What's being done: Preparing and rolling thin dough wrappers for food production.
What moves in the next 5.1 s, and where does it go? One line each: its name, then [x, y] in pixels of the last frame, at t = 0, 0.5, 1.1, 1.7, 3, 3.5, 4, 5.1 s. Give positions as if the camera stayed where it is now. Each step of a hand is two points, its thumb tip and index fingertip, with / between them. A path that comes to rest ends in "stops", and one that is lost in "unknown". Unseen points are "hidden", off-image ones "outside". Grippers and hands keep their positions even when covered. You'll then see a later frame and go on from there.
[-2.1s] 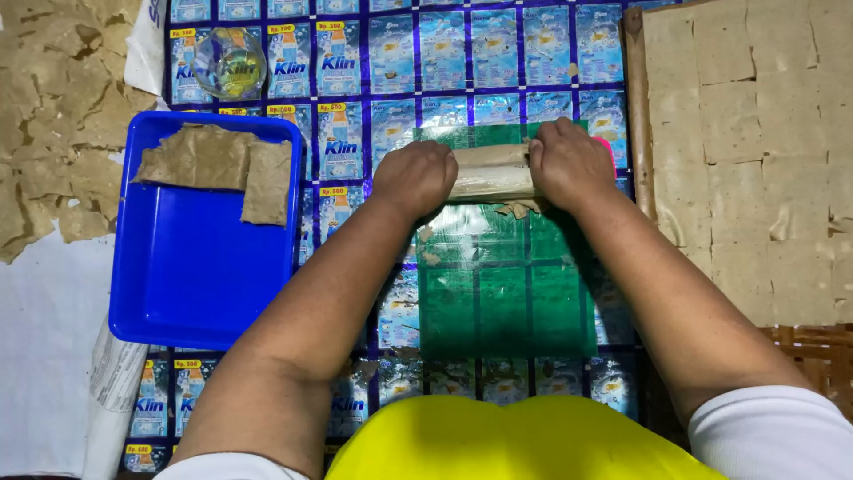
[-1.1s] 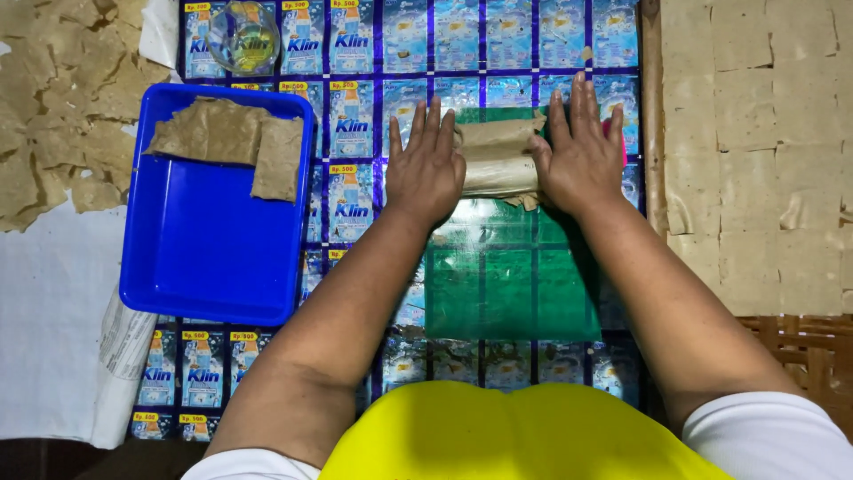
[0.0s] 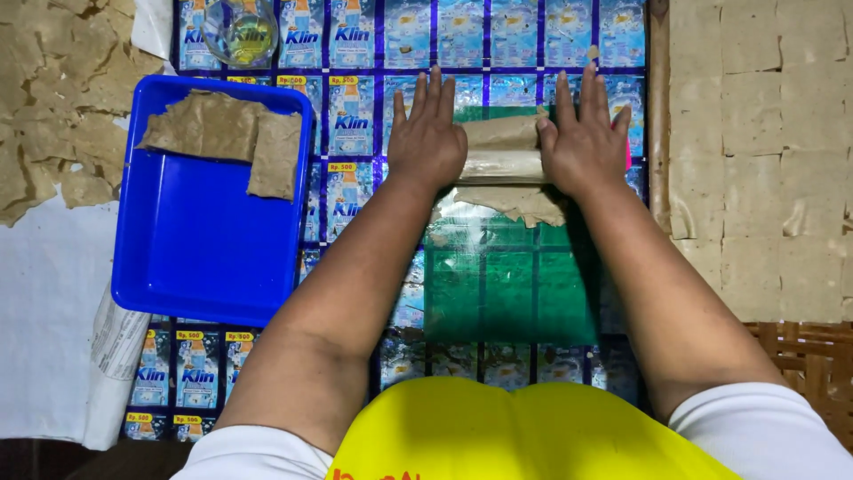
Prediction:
wooden rolling pin: [504, 167] [502, 194] [506, 216] [502, 176] [503, 209] [500, 172] hidden [508, 171]
left hand: [452, 123]/[446, 77] [462, 179]/[452, 136] [468, 218]/[452, 178] [454, 136]/[445, 93] [466, 199]/[450, 162] [453, 121]/[437, 83] unknown
right hand: [543, 120]/[565, 73] [535, 180]/[567, 132] [536, 226]/[572, 179] [538, 132]/[549, 92] [527, 209]/[562, 160] [530, 119]/[552, 74] [533, 205]/[537, 197] [541, 216]/[533, 223]

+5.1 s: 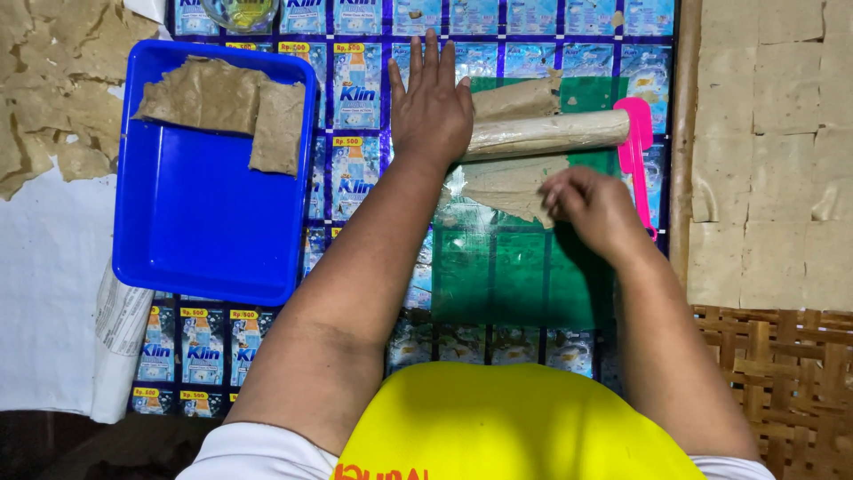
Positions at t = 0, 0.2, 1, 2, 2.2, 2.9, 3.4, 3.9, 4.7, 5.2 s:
wooden rolling pin: [522, 136] [523, 137] [512, 182] [509, 206] [508, 169] [509, 192] [512, 231] [511, 195] [520, 101] [513, 147]
left hand: [463, 82]/[445, 40] [465, 88]/[450, 44] [460, 134]/[451, 91] [461, 184]/[449, 143] [456, 114]/[442, 70] [455, 165]/[444, 115] [460, 247]/[453, 205] [453, 205]/[458, 165] [464, 34]/outside [462, 130]/[451, 74]
right hand: [556, 186]/[547, 193] [578, 165]/[576, 160] [549, 155]/[571, 118] [540, 209]/[583, 156] [545, 130]/[571, 86] [544, 168]/[581, 116] [556, 246]/[586, 195] [575, 216]/[569, 178] [574, 16]/outside [564, 121]/[577, 71]

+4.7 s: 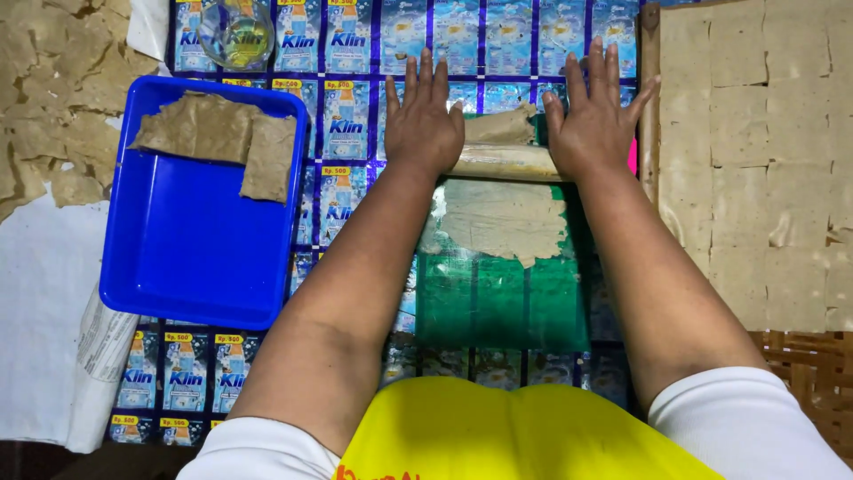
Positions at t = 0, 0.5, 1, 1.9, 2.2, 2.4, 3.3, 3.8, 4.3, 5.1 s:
wooden rolling pin: [507, 163] [501, 204] [513, 216] [506, 295] [500, 319] [473, 278] [380, 195] stops
pink plastic spatula: [633, 157] [633, 157] [633, 157] [633, 157] [620, 169] [623, 154] [635, 151] [611, 145] [552, 147] [655, 223]
left hand: [457, 105]/[442, 59] [455, 187]/[446, 139] [460, 155]/[449, 103] [455, 313]/[452, 271] [455, 333]/[447, 300] [443, 322]/[417, 290] [396, 265]/[364, 234] stops
right hand: [552, 95]/[577, 55] [547, 182]/[556, 140] [550, 151]/[571, 110] [541, 315]/[578, 274] [609, 245]/[608, 235] [621, 212]/[636, 203] [634, 188]/[630, 184] [606, 179]/[601, 179] [538, 184]/[537, 179] [646, 265]/[645, 260]

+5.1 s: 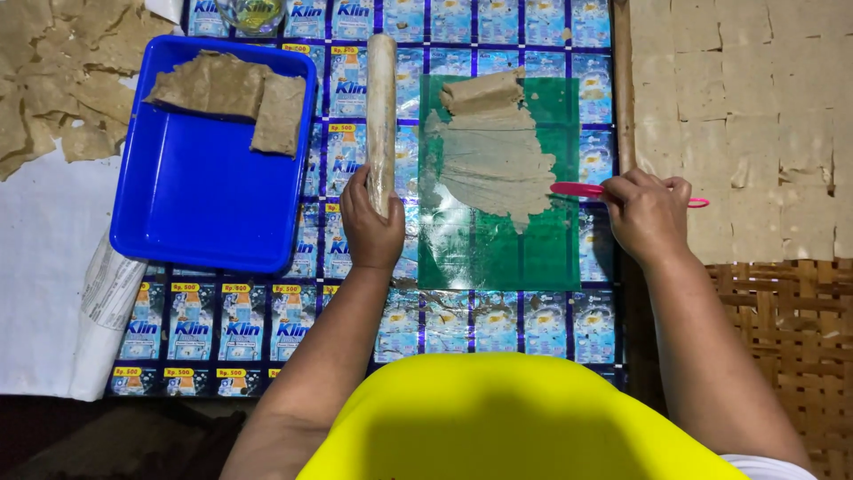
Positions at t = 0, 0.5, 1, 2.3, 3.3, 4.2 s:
pink plastic spatula: [613, 193] [600, 200] [546, 199] [479, 257] [552, 95] [532, 209]
right hand: [605, 197]/[604, 193] [597, 205]/[591, 200] [542, 205]/[542, 201] [482, 264]/[475, 242] [548, 100]/[541, 94] [529, 220]/[544, 219]

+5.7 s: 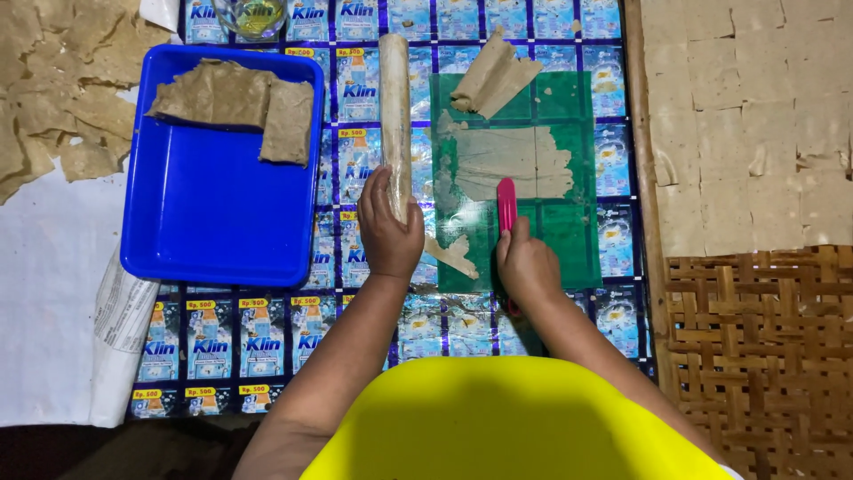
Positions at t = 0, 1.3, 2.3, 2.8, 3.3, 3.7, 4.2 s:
pink plastic spatula: [508, 223] [538, 171] [562, 111] [590, 80] [545, 160] [520, 169] [559, 175]
thin dough sheet: [508, 163] [508, 163] [508, 163] [508, 163] [508, 163] [493, 156] [488, 181]
small dough scrap: hidden hidden [522, 144] [573, 81] [577, 54] stops
left hand: [411, 201]/[387, 170] [410, 203]/[386, 170] [409, 205]/[387, 175] [410, 204]/[386, 174] [471, 172]/[465, 152] [460, 145]/[483, 149] [433, 173]/[459, 172]
right hand: [503, 234]/[517, 231] [543, 195]/[548, 179] [549, 132]/[570, 119] [584, 103]/[597, 91] [549, 169]/[556, 173] [537, 196]/[533, 178] [562, 210]/[567, 179]

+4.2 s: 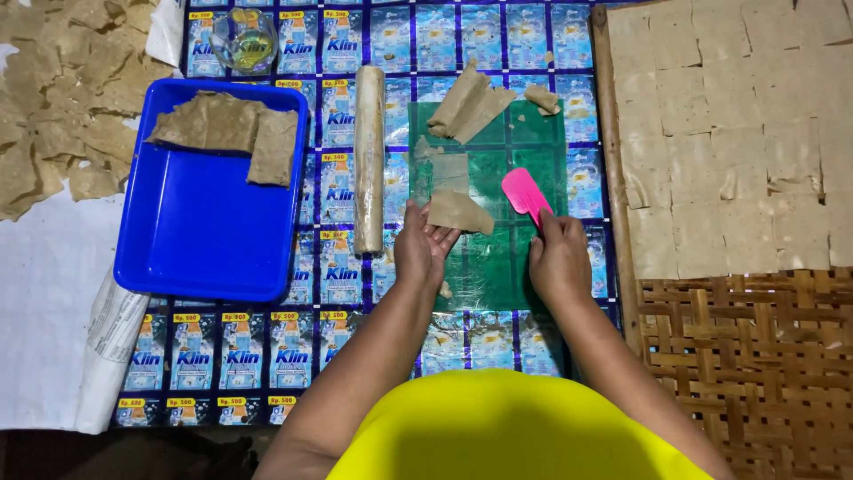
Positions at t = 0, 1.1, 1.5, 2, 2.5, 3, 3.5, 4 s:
pink plastic spatula: [533, 207] [557, 202] [557, 202] [557, 202] [557, 202] [557, 202] [555, 195] [512, 230]
thin dough sheet: [460, 212] [681, 296] outside outside outside outside hidden hidden
ragged dough strip: [445, 289] [445, 289] [445, 289] [445, 289] [445, 289] [445, 289] [453, 279] [461, 268]
left hand: [409, 203]/[438, 201] [615, 258]/[632, 261] [687, 330]/[707, 287] [687, 322]/[701, 279] [685, 320]/[700, 278] [678, 306]/[691, 274] [475, 262]/[477, 241] [471, 288]/[469, 264]
right hand: [537, 241]/[542, 210] [749, 296]/[690, 279] outside outside outside outside [564, 228]/[563, 204] [524, 236]/[514, 222]

